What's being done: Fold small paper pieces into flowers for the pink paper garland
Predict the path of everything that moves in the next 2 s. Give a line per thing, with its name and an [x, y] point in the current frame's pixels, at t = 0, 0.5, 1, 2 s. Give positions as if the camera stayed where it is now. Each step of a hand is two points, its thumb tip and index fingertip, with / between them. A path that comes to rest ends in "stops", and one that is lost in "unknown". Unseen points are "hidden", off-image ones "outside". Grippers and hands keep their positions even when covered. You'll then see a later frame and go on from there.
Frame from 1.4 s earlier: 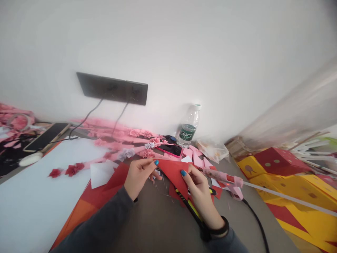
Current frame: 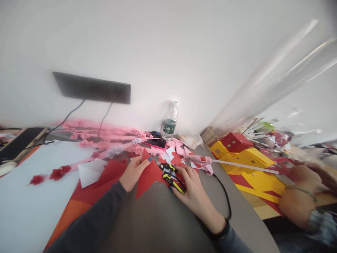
folded red paper triangle: [150, 174] [150, 183] [154, 190] [152, 190]
yellow and black scissors: [173, 180] [199, 194] [169, 197] [166, 192]
left hand: [153, 158]/[150, 165] [155, 163]/[153, 171] [160, 167]/[156, 180] [157, 164]/[152, 179]
right hand: [175, 186]/[174, 169] [204, 216]/[197, 195] [168, 209]/[163, 204] [164, 208]/[156, 200]

